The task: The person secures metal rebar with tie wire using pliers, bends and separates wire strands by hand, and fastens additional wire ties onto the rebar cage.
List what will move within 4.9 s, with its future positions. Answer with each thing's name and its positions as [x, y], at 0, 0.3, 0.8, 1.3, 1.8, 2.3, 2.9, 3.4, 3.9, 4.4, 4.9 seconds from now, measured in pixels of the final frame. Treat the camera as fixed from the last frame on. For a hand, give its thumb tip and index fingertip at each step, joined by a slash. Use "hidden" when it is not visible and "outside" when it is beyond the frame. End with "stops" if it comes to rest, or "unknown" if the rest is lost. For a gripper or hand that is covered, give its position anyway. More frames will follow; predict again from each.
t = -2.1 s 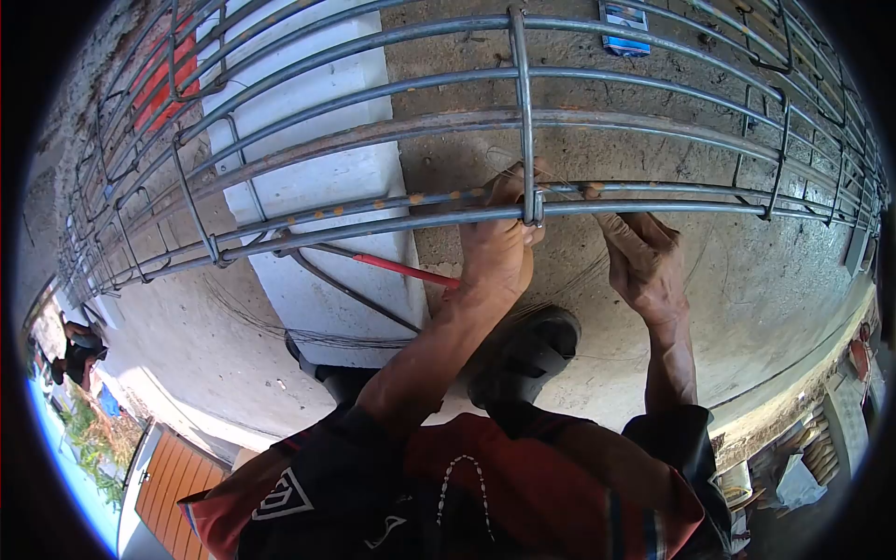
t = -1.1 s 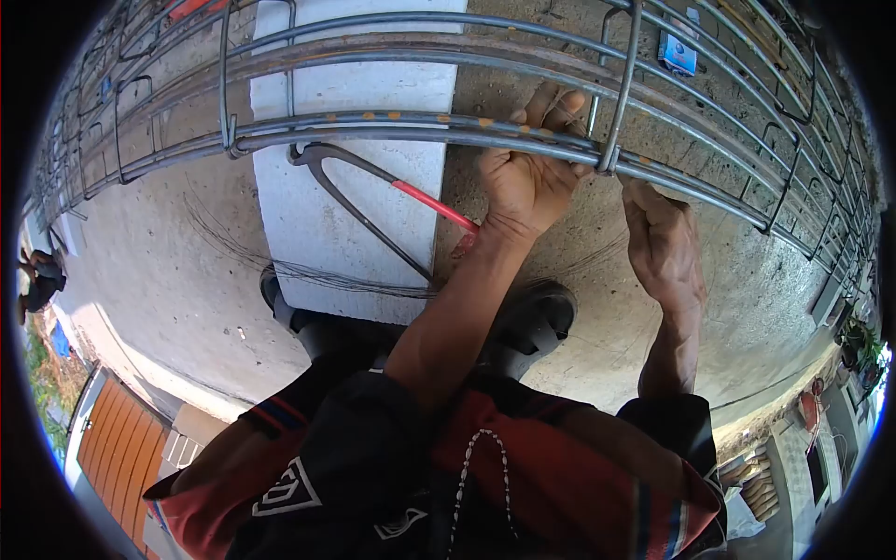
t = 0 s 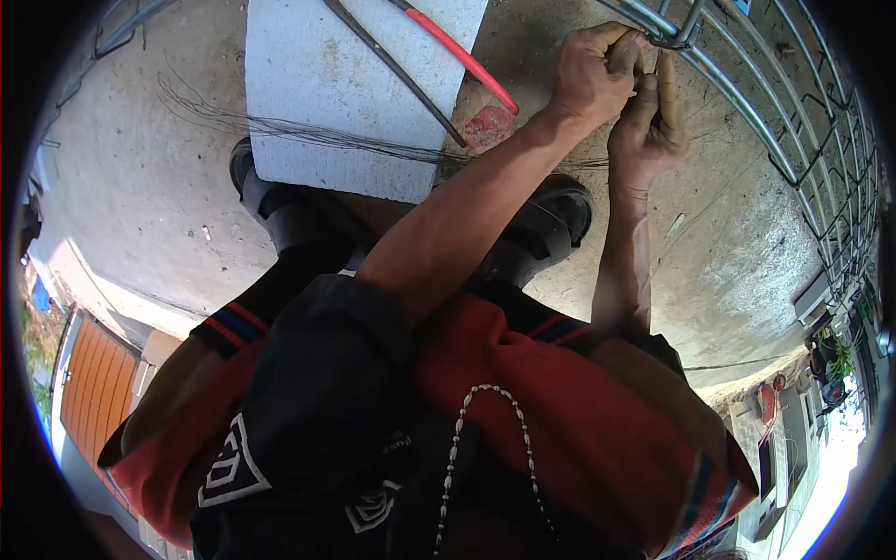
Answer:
pincer pliers with one red handle: [403, 35] [403, 35] [403, 35] [403, 35] [403, 35] [403, 35] [381, 49] [705, 200] [628, 176] [631, 158] [651, 148]
folded piece of tie wire: [647, 59] [652, 59] [653, 55] [654, 51] [639, 62] [626, 79] [637, 90] stops
left hand: [639, 48]/[639, 55] [645, 51]/[644, 60] [642, 55]/[640, 69] [629, 64]/[629, 66] [624, 98]/[614, 93] [580, 134]/[578, 117] [388, 64]/[442, 59] [667, 286]/[690, 296] [627, 157]/[635, 146] [636, 118]/[635, 111] [669, 122]/[658, 130]
right hand: [647, 84]/[659, 59] [638, 82]/[650, 63] [628, 81]/[642, 58] [669, 74]/[671, 70] [605, 64]/[604, 45] [647, 49]/[621, 36] [482, 264]/[485, 215] [669, 232]/[634, 184] [648, 233]/[616, 203] [670, 226]/[623, 195] [655, 200]/[634, 172]

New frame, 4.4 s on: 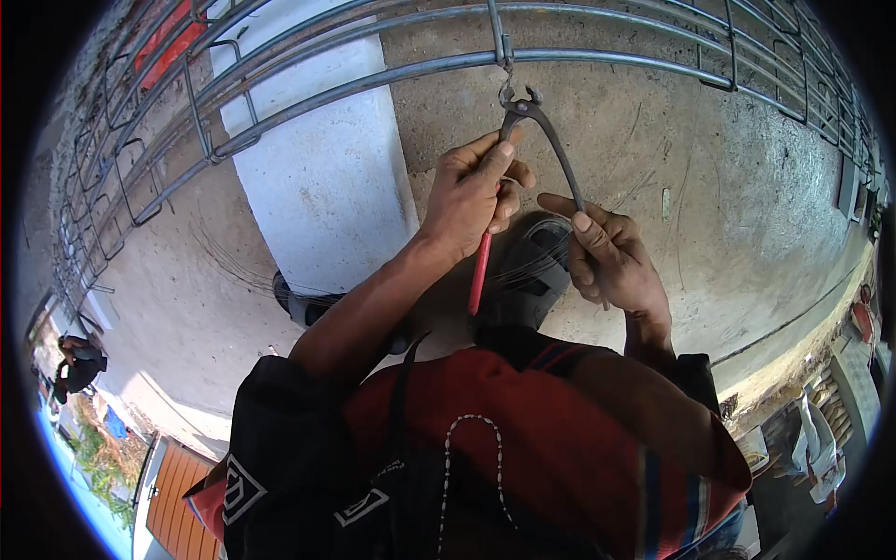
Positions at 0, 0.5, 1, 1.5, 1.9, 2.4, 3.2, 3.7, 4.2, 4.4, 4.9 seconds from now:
pincer pliers with one red handle: [532, 175] [555, 154] [537, 145] [538, 146] [538, 146] [555, 153] [539, 146] [536, 148] [534, 159] [546, 152] [544, 152]
folded piece of tie wire: [504, 105] [504, 105] [504, 105] [504, 105] [504, 105] [504, 105] [504, 105] [495, 137] [587, 124] [593, 116] [590, 109]
left hand: [509, 143]/[523, 134] [548, 125]/[562, 134] [553, 118]/[547, 113] [559, 120]/[525, 117] [562, 120]/[534, 119] [579, 148]/[554, 136] [564, 128]/[538, 113] [569, 139]/[551, 128] [552, 106]/[558, 128] [550, 92]/[562, 124] [552, 99]/[554, 126]
right hand: [581, 213]/[548, 207] [568, 197]/[552, 183] [548, 202]/[545, 193] [539, 204]/[549, 173] [538, 201]/[540, 203] [550, 209]/[546, 192] [553, 205]/[550, 180] [547, 195]/[544, 203] [553, 175]/[551, 228] [548, 204]/[571, 174] [536, 201]/[569, 174]

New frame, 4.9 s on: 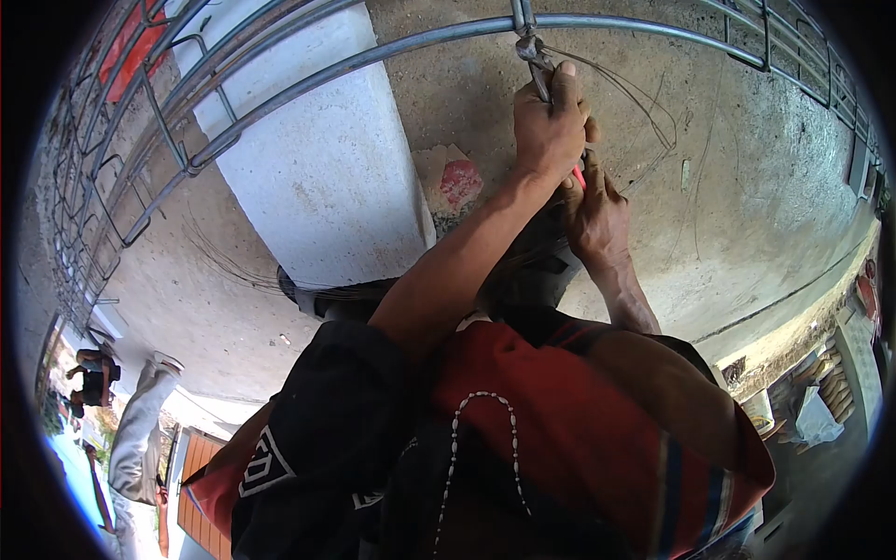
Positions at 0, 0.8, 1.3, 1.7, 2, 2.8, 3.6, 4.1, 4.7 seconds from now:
pincer pliers with one red handle: [563, 126] [575, 136] [559, 139] [566, 110] [572, 137] [572, 172] [697, 246] [584, 121] [581, 128]
folded piece of tie wire: [623, 87] [625, 67] [561, 79] [518, 90] [512, 113] [549, 113] [612, 81] [202, 279] [191, 229]
left hand: [574, 69]/[577, 100] [574, 66]/[608, 93] [602, 71]/[586, 111] [601, 63]/[592, 103] [613, 98]/[606, 100] [564, 107]/[556, 108] [577, 90]/[582, 97] [170, 285]/[177, 290] [175, 240]/[189, 232]
right hand: [556, 180]/[589, 148] [603, 191]/[600, 225] [609, 166]/[554, 211] [595, 183]/[613, 163] [585, 182]/[582, 219] [607, 212]/[583, 267] [656, 327]/[639, 294] [581, 130]/[586, 96] [323, 297]/[315, 232]

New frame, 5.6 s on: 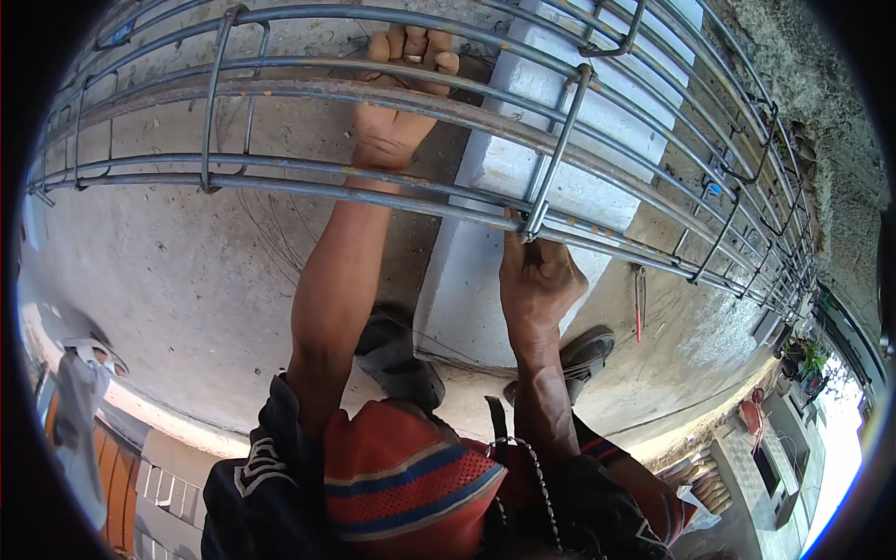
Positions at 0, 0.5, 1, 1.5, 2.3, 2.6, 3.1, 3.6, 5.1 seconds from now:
folded piece of tie wire: hidden hidden hidden hidden hidden hidden [436, 293] [491, 369] [632, 423]
left hand: [370, 35]/[394, 15] [380, 18]/outside [371, 36]/[393, 8] [370, 34]/[396, 16] [351, 56]/[385, 24] [339, 117]/[364, 109] [441, 311]/[474, 306] [492, 375]/[485, 372] [629, 416]/[615, 418]
right hand: [509, 230]/[523, 225] [512, 231]/[520, 245] [539, 123]/[589, 154] [554, 110]/[566, 133] [535, 118]/[555, 129] [629, 286]/[661, 223] [446, 368]/[449, 335] [512, 372]/[503, 359] [642, 454]/[651, 432]

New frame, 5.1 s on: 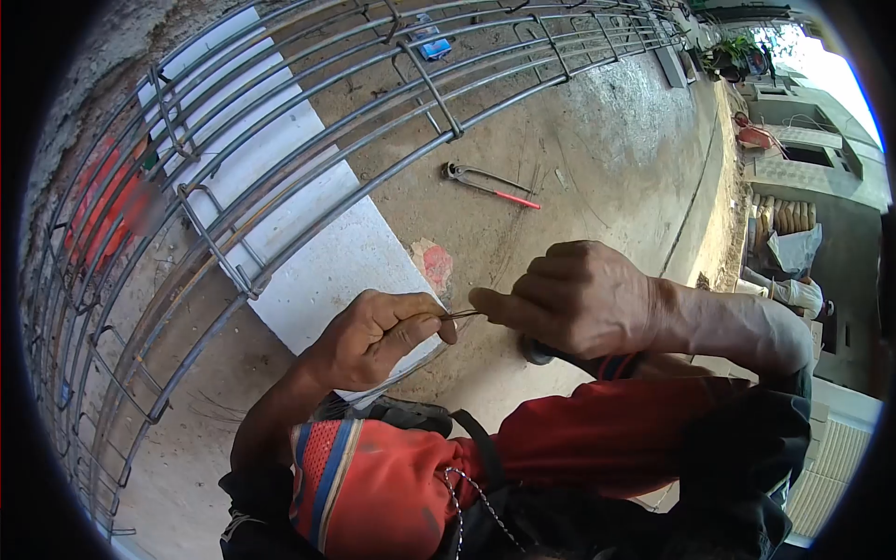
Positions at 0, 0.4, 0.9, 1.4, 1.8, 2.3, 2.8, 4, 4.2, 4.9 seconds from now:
folded piece of tie wire: [462, 314] [504, 276] [550, 157] [592, 106] [615, 89] [603, 69] [585, 42] [432, 108] [403, 114] [428, 66]
left hand: [439, 315]/[452, 324] [480, 291]/[471, 286] [555, 153]/[526, 177] [594, 89]/[582, 126] [617, 89]/[605, 118] [577, 85]/[554, 85] [528, 56]/[528, 28] [403, 124]/[427, 118] [404, 118]/[427, 114] [416, 148]/[440, 150]
right hand: [527, 324]/[500, 299] [544, 275]/[534, 268] [576, 142]/[561, 130] [601, 106]/[585, 102] [620, 83]/[613, 74] [632, 54]/[627, 43] [650, 48]/[636, 42] [458, 71]/[442, 68] [431, 85]/[421, 79] [461, 48]/[450, 46]

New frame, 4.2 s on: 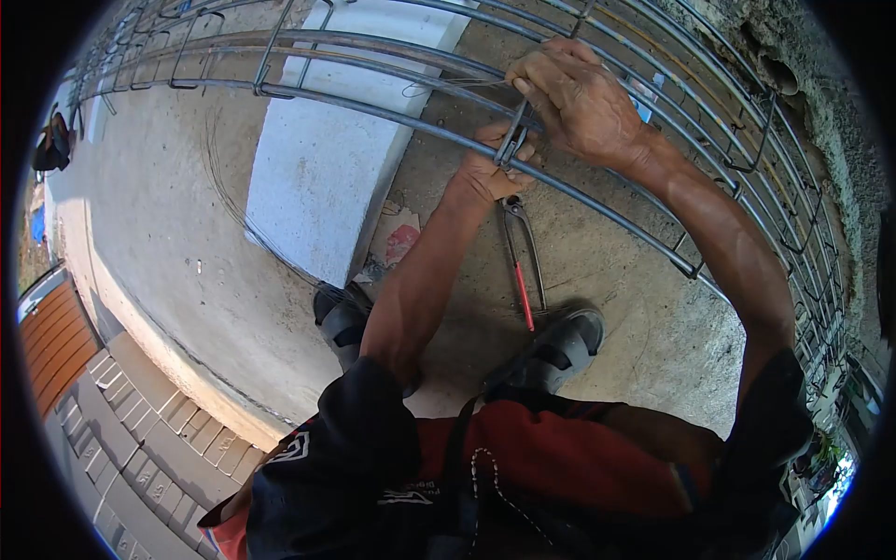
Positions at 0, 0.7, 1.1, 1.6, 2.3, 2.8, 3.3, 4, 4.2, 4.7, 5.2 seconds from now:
folded piece of tie wire: [462, 84] [539, 69] [568, 94] [520, 98] [526, 100] [533, 98] [527, 100] [530, 101] [524, 98] [527, 88] [523, 84]
left hand: [509, 113]/[527, 132] [489, 147]/[501, 172] [472, 104]/[461, 88] [496, 119]/[490, 97] [521, 84]/[519, 101] [516, 89]/[526, 102] [545, 109]/[530, 119] [523, 107]/[522, 119] [523, 107]/[524, 117] [503, 87]/[497, 86] [498, 99]/[495, 92]
right hand: [523, 89]/[521, 75] [591, 85]/[583, 73] [680, 110]/[659, 92] [573, 90]/[558, 85] [553, 108]/[555, 107] [554, 108]/[549, 96] [547, 99]/[541, 91] [538, 107]/[535, 95] [541, 102]/[529, 86] [545, 109]/[552, 95] [545, 95]/[549, 95]

